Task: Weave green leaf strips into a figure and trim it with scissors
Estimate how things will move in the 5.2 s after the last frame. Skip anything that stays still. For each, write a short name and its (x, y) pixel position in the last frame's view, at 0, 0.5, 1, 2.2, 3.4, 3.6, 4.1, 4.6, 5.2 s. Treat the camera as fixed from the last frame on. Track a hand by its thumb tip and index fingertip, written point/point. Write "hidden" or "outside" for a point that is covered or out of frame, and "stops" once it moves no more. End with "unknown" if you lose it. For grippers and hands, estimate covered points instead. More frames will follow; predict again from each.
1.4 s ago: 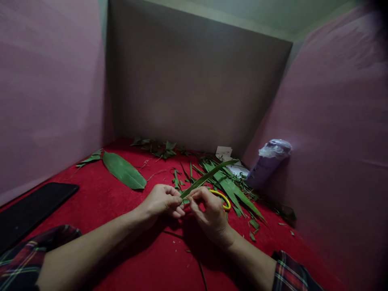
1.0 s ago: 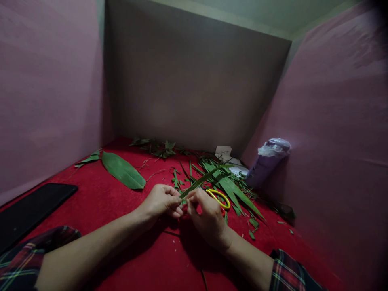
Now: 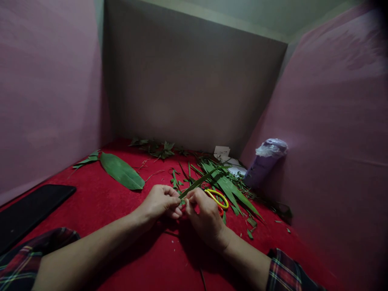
left hand: (183, 200)/(178, 200) (183, 200)/(178, 198) (183, 200)/(178, 199) (178, 202)/(178, 205) (173, 205)/(175, 202) stops
right hand: (190, 199)/(189, 206) (190, 200)/(188, 206) (191, 199)/(188, 206) (188, 198)/(187, 202) (185, 197)/(184, 199) stops

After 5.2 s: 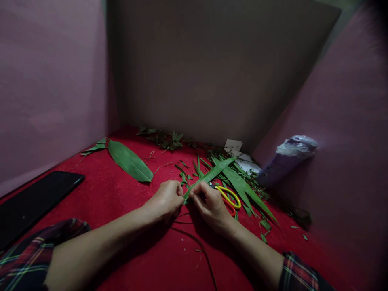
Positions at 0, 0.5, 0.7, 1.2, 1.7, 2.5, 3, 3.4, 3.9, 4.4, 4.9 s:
long green leaf split into strips: (207, 178) (207, 177) (207, 178) (207, 177) (207, 178) (211, 175) (213, 174) (213, 174) (214, 176) (216, 178) (214, 179)
left hand: (183, 200)/(184, 199) (183, 200)/(183, 199) (183, 200)/(184, 199) (182, 200)/(183, 199) (182, 200)/(183, 203) (193, 193)/(188, 191) (192, 197)/(189, 185) (192, 196)/(189, 186) (193, 199)/(190, 187) (190, 198)/(189, 188) (186, 200)/(188, 188)
right hand: (194, 194)/(193, 197) (194, 192)/(194, 196) (193, 192)/(193, 196) (193, 194)/(193, 199) (192, 194)/(192, 199) (198, 192)/(196, 195) (201, 191)/(200, 193) (201, 191)/(199, 194) (199, 193)/(198, 197) (199, 194)/(198, 198) (198, 196)/(198, 202)

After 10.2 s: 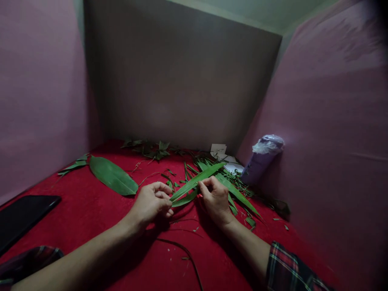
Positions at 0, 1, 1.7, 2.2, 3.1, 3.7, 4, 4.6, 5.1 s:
long green leaf split into strips: (193, 183) (184, 175) (158, 146) (174, 162) (180, 178) (182, 178) (183, 178) (184, 177) (181, 175)
left hand: (173, 205)/(170, 193) (172, 193)/(168, 188) (168, 170)/(163, 174) (176, 186)/(171, 189) (180, 187)/(182, 194) (182, 194)/(180, 198) (183, 192)/(179, 199) (183, 191)/(180, 198) (177, 181)/(171, 188)
right hand: (202, 182)/(202, 187) (210, 176)/(212, 183) (195, 191)/(197, 200) (189, 197)/(194, 205) (185, 193)/(188, 200) (188, 189)/(193, 204) (194, 186)/(195, 192) (182, 197)/(181, 198) (180, 201)/(180, 204)

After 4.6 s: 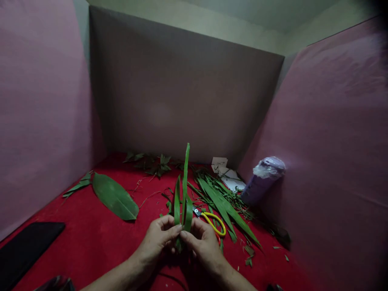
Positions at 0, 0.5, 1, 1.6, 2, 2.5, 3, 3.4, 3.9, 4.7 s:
long green leaf split into strips: (184, 206) (182, 205) (173, 213) (166, 211) (163, 209) (162, 209) (163, 207) (166, 205) stops
scissors with red and yellow handles: (207, 221) (207, 221) (207, 221) (201, 217) (200, 217) (188, 248) (184, 247) (184, 244) stops
left hand: (183, 224)/(180, 229) (177, 213)/(171, 219) (174, 211)/(171, 222) (165, 203)/(162, 213) (163, 202)/(159, 211) (161, 200)/(158, 210) (162, 201)/(160, 213) (168, 209)/(166, 219) (170, 211)/(168, 221) (171, 211)/(169, 221)
right hand: (182, 232)/(181, 230) (180, 236)/(180, 237) (189, 223)/(191, 237) (209, 225)/(205, 220) (198, 221)/(198, 205) (180, 261)/(177, 240) (178, 264)/(182, 240) (179, 259)/(188, 236) (178, 255)/(188, 239) (182, 248)/(189, 246)

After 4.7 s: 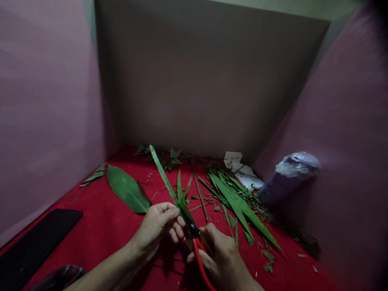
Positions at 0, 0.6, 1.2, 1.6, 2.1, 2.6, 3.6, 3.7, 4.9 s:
left hand: (182, 208)/(181, 218) (184, 212)/(183, 222) (177, 201)/(174, 209) (178, 204)/(175, 213) (179, 207)/(176, 214) (180, 206)/(176, 214) (183, 210)/(179, 217) (182, 209)/(179, 215) (180, 207)/(176, 213)
right hand: (194, 247)/(202, 246) (194, 253)/(199, 242) (197, 246)/(201, 245) (190, 260)/(199, 241) (193, 252)/(199, 243) (194, 252)/(198, 246) (195, 247)/(197, 245) (196, 247)/(197, 245) (194, 251)/(199, 244)

